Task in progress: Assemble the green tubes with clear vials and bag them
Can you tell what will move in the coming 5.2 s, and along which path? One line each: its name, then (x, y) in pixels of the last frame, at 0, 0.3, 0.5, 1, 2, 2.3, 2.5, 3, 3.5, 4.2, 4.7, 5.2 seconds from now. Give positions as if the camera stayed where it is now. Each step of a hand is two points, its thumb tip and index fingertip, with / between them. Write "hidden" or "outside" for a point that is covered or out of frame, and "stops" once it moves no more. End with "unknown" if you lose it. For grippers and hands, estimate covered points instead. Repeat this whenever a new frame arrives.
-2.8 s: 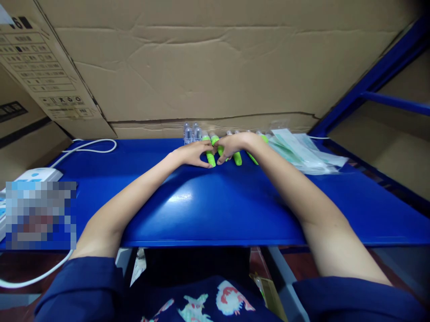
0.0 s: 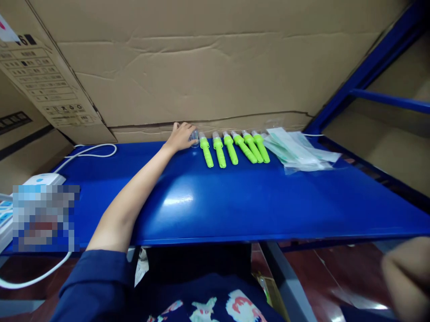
green tube with translucent tip: (230, 148) (230, 148) (230, 148) (230, 153) (230, 146) (215, 156) (214, 160) (210, 162) (204, 164) (202, 152) (203, 157) (202, 152)
clear plastic vial: hidden hidden (191, 141) (190, 149) (182, 150) (187, 152) (194, 160) (193, 162) (187, 163) (177, 156) (179, 159) (176, 156)
left hand: (197, 141)/(198, 131) (196, 141)/(197, 132) (195, 142)/(190, 133) (192, 149)/(182, 146) (184, 149)/(181, 143) (188, 154)/(190, 145) (195, 164)/(201, 155) (200, 172)/(200, 155) (201, 171)/(193, 158) (193, 161)/(184, 151) (195, 166)/(187, 154) (192, 158)/(184, 152)

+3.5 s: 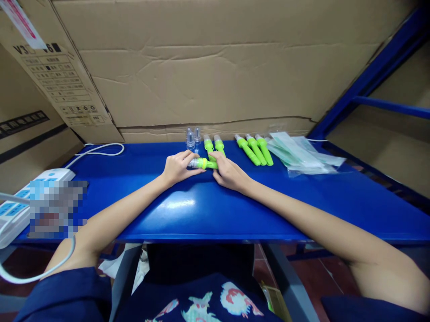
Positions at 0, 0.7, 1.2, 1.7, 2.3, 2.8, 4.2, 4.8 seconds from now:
green tube with translucent tip: (209, 164) (207, 152) (208, 157) (207, 152) (209, 157) (208, 153) (208, 159) (210, 162)
clear plastic vial: (191, 163) (183, 156) (184, 159) (181, 155) (184, 158) (183, 155) (185, 158) (189, 160)
left hand: (205, 171)/(198, 158) (197, 161)/(189, 151) (200, 166)/(192, 154) (197, 158)/(189, 153) (199, 164)/(192, 153) (200, 160)/(191, 153) (200, 167)/(194, 153) (200, 167)/(196, 154)
right hand: (215, 169)/(205, 153) (228, 154)/(224, 148) (228, 152)/(232, 162) (225, 157)/(225, 148) (228, 159)/(225, 160) (226, 158)/(225, 148) (227, 161)/(226, 164) (222, 169)/(223, 164)

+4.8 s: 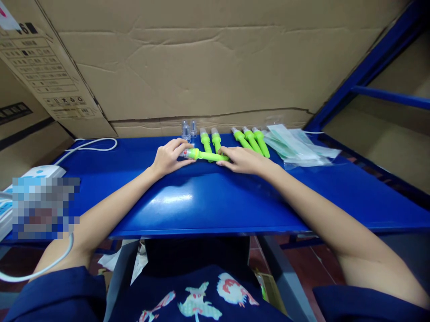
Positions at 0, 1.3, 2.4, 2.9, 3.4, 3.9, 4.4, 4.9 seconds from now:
green tube with translucent tip: (206, 156) (210, 157) (204, 157) (203, 155) (204, 155) (204, 156) (206, 153) (235, 125)
clear plastic vial: (184, 154) (187, 155) (181, 156) (180, 157) (182, 157) (183, 156) (184, 155) (209, 127)
left hand: (196, 161)/(191, 147) (196, 166)/(193, 148) (196, 165)/(189, 151) (196, 160)/(186, 156) (195, 158)/(184, 158) (196, 159)/(184, 158) (197, 160)/(186, 154) (191, 153)/(193, 137)
right hand: (218, 162)/(219, 158) (222, 165)/(221, 159) (219, 162)/(222, 162) (217, 156)/(221, 158) (214, 158)/(213, 150) (215, 158)/(213, 153) (216, 156)/(215, 149) (242, 129)/(247, 122)

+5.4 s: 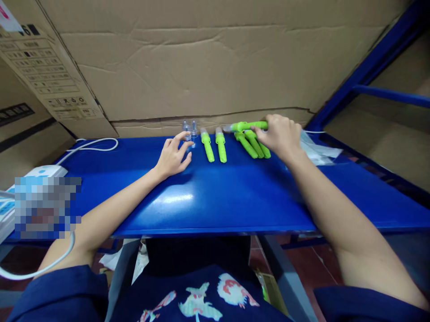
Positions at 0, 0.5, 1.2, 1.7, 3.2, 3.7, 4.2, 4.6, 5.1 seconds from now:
green tube with translucent tip: (248, 126) (239, 140) (226, 146) stops
green tube with translucent tip: (246, 145) (246, 145) (246, 145) (246, 145) (245, 140) (240, 140) (219, 131) (207, 136) (197, 143)
clear plastic vial: (228, 129) (227, 134) (219, 133) (220, 130) stops
clear plastic vial: hidden hidden hidden hidden (182, 133) (179, 143) (179, 146) (173, 141) (179, 143)
left hand: (190, 154)/(193, 145) (190, 154)/(192, 150) (190, 154)/(191, 153) (187, 153)/(189, 155) (184, 136)/(186, 128) (183, 149)/(182, 138) (184, 151)/(180, 141) (175, 133)/(163, 137) (182, 137)/(170, 139)
right hand: (250, 126)/(261, 128) (239, 144)/(247, 143) (231, 153)/(237, 147) (237, 144)/(240, 143) (240, 152)/(245, 145) (238, 148)/(242, 146) (231, 140)/(230, 137) (226, 145)/(221, 138) (219, 151)/(215, 142)

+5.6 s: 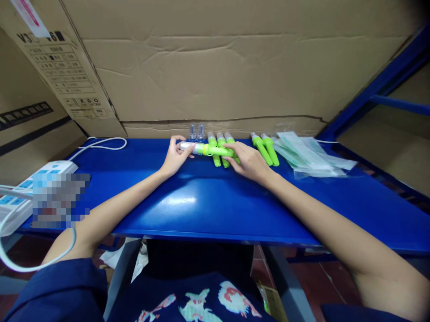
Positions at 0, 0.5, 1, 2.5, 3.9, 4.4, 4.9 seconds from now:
clear plastic vial: (187, 147) (191, 154) (191, 155) (188, 152) (183, 154) stops
left hand: (195, 145)/(184, 141) (203, 159)/(201, 149) (203, 162)/(199, 148) (199, 158)/(192, 149) (196, 155)/(188, 152) (196, 155)/(185, 157) (198, 163)/(183, 157)

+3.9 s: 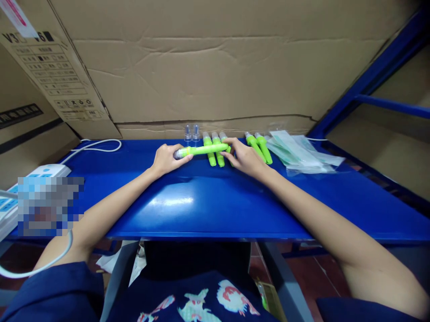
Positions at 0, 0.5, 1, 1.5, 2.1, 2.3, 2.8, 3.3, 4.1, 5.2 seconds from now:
green tube with translucent tip: (204, 149) (204, 155) stops
left hand: (192, 156)/(184, 152) (192, 155)/(181, 158) (194, 163)/(179, 157) stops
right hand: (223, 153)/(222, 144) (223, 157)/(220, 153) (223, 157)/(220, 155) (223, 156)/(223, 159) (220, 156)/(220, 154) (216, 160)/(218, 151) (219, 161)/(222, 160) (217, 161)/(219, 156) (214, 163)/(214, 157) (217, 157)/(220, 164)

